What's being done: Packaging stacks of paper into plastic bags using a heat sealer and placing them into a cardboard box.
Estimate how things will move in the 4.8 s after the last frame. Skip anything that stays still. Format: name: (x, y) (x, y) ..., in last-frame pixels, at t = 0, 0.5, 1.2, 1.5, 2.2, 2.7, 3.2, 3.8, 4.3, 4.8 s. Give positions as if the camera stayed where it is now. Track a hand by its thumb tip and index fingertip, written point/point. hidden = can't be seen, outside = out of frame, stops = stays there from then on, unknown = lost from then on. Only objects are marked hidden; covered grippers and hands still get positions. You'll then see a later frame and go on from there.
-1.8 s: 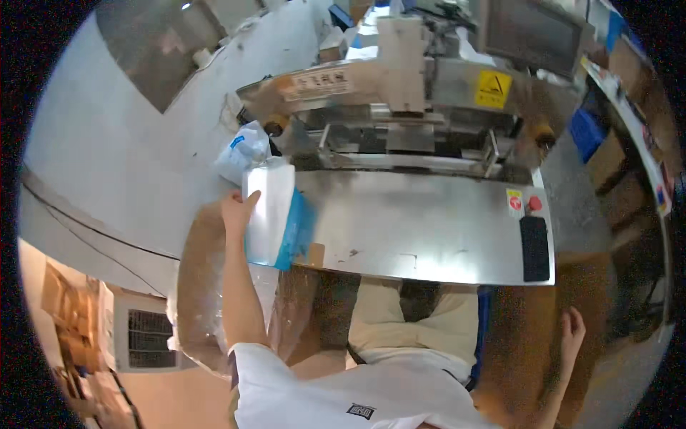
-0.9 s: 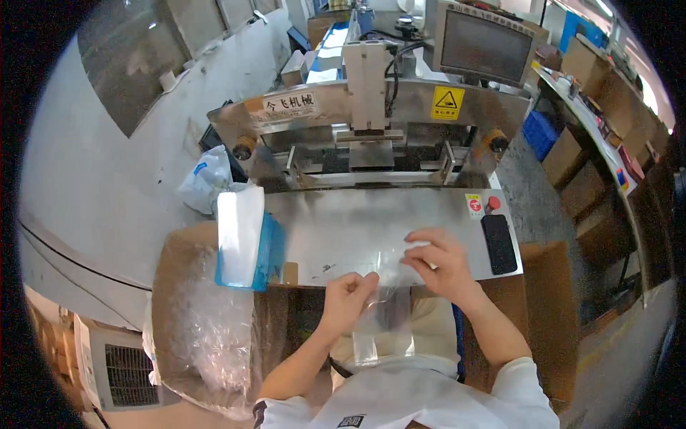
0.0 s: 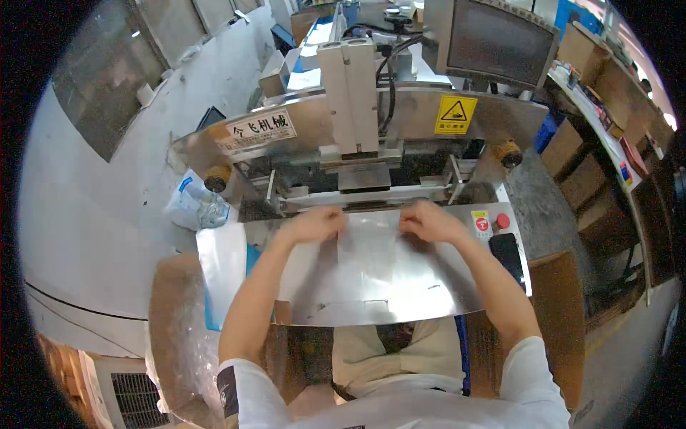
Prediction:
clear plastic bag: (370, 242) (369, 215) (358, 212) (373, 213) hidden hidden hidden hidden hidden hidden
bagged white paper stack: hidden hidden hidden hidden (371, 223) (371, 223) (375, 220) (420, 299) (422, 286) (408, 307)
left hand: (348, 225)/(346, 228) (365, 183)/(364, 173) (388, 282)/(363, 262) (384, 281)/(355, 262) (365, 281)/(334, 263) (364, 277)/(335, 257) (360, 234)/(353, 221) (396, 215)/(388, 205) (200, 275)/(202, 257) (389, 314)/(365, 285)
right hand: (406, 227)/(408, 225) (399, 191)/(399, 185) (374, 192)/(376, 172) (379, 183)/(380, 165) (393, 195)/(393, 176) (434, 315)/(434, 288) (395, 226)/(410, 210) (431, 325)/(446, 275) (433, 319)/(450, 268) (436, 330)/(442, 293)

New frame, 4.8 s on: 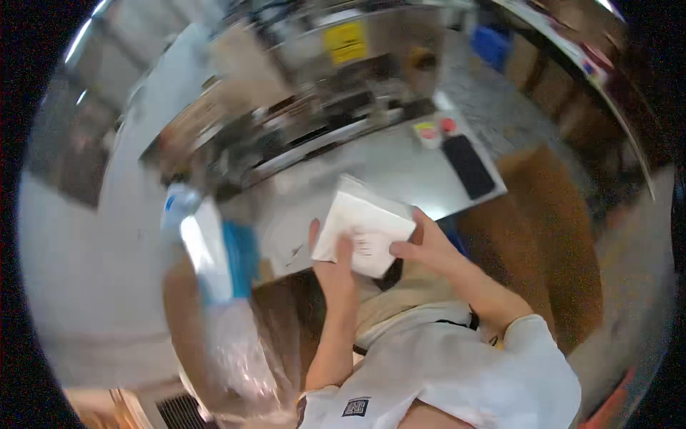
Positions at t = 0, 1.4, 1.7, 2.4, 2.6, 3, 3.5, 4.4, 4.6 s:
clear plastic bag: hidden hidden hidden (222, 253) (217, 246) (356, 243) (375, 259) (349, 213) (333, 171)
bagged white paper stack: (363, 228) (524, 310) (512, 293) hidden hidden hidden hidden hidden hidden
left hand: (350, 242)/(325, 224) (430, 193)/(418, 169) (420, 199)/(411, 178) (205, 245)/(199, 252) (192, 241)/(192, 234) (349, 244)/(352, 239) (355, 240)/(360, 249) (322, 204)/(319, 205) (310, 158)/(310, 162)
right hand: (397, 244)/(398, 208) (512, 313)/(517, 307) (501, 279)/(502, 280) (528, 196)/(526, 184) (500, 177)/(496, 156) (379, 234)/(371, 221) (386, 224)/(389, 217) (376, 188)/(377, 187) (355, 144)/(357, 144)

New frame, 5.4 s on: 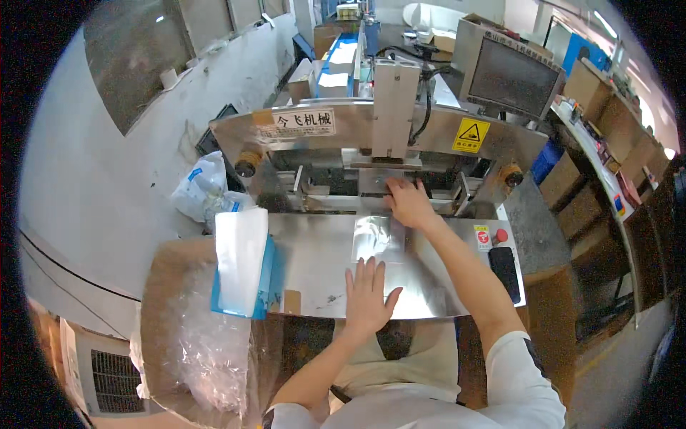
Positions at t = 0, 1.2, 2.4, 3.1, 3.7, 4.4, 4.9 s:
bagged white paper stack: hidden (390, 224) (395, 254) (557, 326) (503, 334) (506, 315) (512, 297)
clear plastic offcut: hidden hidden hidden (375, 226) (392, 252) (400, 267) hidden
right hand: (393, 198)/(394, 180) (407, 189)/(410, 171) (416, 257)/(432, 228) (562, 336)/(578, 318) (510, 335)/(507, 338) (504, 315)/(502, 320) (521, 324)/(522, 321)

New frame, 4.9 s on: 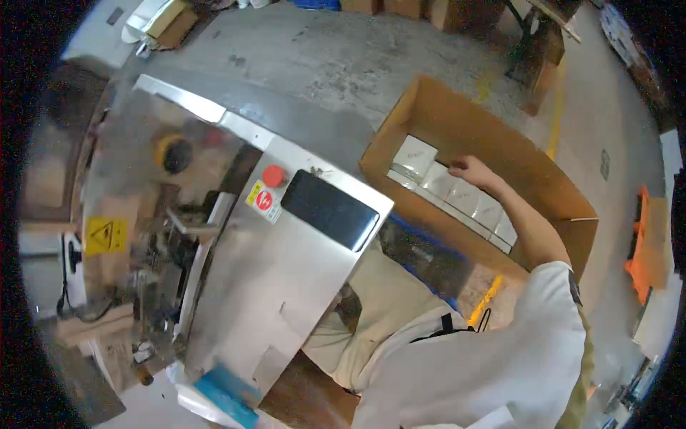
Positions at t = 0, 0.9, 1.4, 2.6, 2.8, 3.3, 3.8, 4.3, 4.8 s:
clear plastic bag: hidden (208, 400) (296, 379) (232, 283) (221, 281) (221, 291) (216, 290) (225, 276) hidden
left hand: (213, 421)/(203, 415) (199, 397)/(195, 392) (282, 370)/(283, 363) (203, 284)/(209, 280) (192, 274)/(189, 267) (280, 316)/(252, 312) (274, 316)/(246, 318) (264, 324)/(236, 333) (264, 327)/(235, 335)
right hand: (453, 173)/(453, 164) (351, 227)/(325, 192) (269, 371)/(267, 364) (222, 246)/(225, 241) (202, 240)/(204, 232) (210, 263)/(195, 251) (200, 258)/(187, 248) (195, 255)/(188, 242) (241, 290)/(217, 271)

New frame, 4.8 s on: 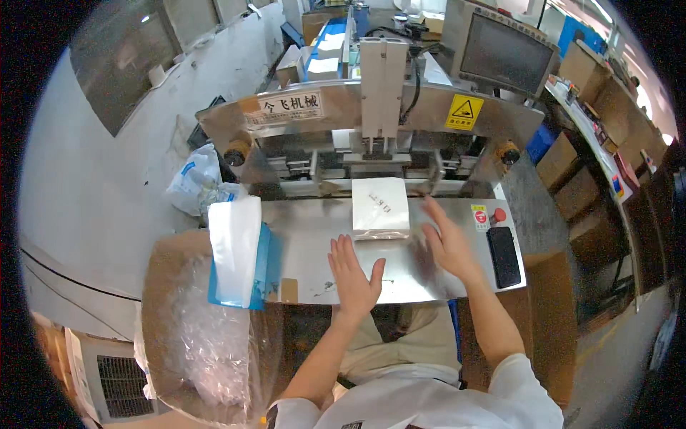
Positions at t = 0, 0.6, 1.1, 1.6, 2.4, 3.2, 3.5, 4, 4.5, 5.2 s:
clear plastic bag: hidden hidden hidden hidden hidden (230, 244) (235, 243) (344, 262) (409, 312) (395, 329)
bagged white paper stack: (381, 207) (394, 206) (480, 258) (567, 281) (496, 289) hidden hidden hidden hidden hidden
left hand: (385, 262)/(350, 240) (359, 200)/(349, 201) (409, 273)/(395, 247) (399, 206)/(380, 202) (283, 231)/(273, 225) (206, 222)/(202, 223) (205, 214)/(202, 210) (359, 287)/(363, 280) (402, 309)/(410, 287) (368, 326)/(366, 325)
right hand: (429, 226)/(431, 198) (408, 215)/(418, 197) (441, 273)/(455, 216) (563, 299)/(560, 296) (469, 312)/(471, 313) (543, 293)/(545, 284) (531, 264)/(535, 245) (404, 276)/(410, 248) (415, 310)/(423, 303) (436, 327)/(430, 326)

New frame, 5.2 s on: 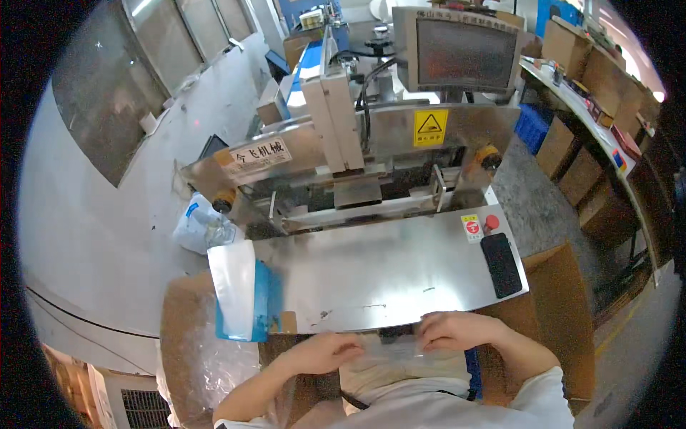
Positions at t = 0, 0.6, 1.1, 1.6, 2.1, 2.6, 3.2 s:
clear plastic bag: (390, 354) (362, 230) (365, 223) (365, 229) (368, 227) hidden hidden
left hand: (362, 354)/(363, 352) (343, 203)/(341, 204) (380, 264)/(366, 249) (389, 292)/(365, 272) (381, 290)/(351, 272) (372, 288)/(338, 272) (341, 235)/(326, 233)
right hand: (432, 349)/(427, 348) (390, 197)/(392, 198) (373, 210)/(372, 191) (372, 199)/(372, 181) (371, 191)/(373, 182) (396, 210)/(394, 182) (400, 240)/(407, 220)

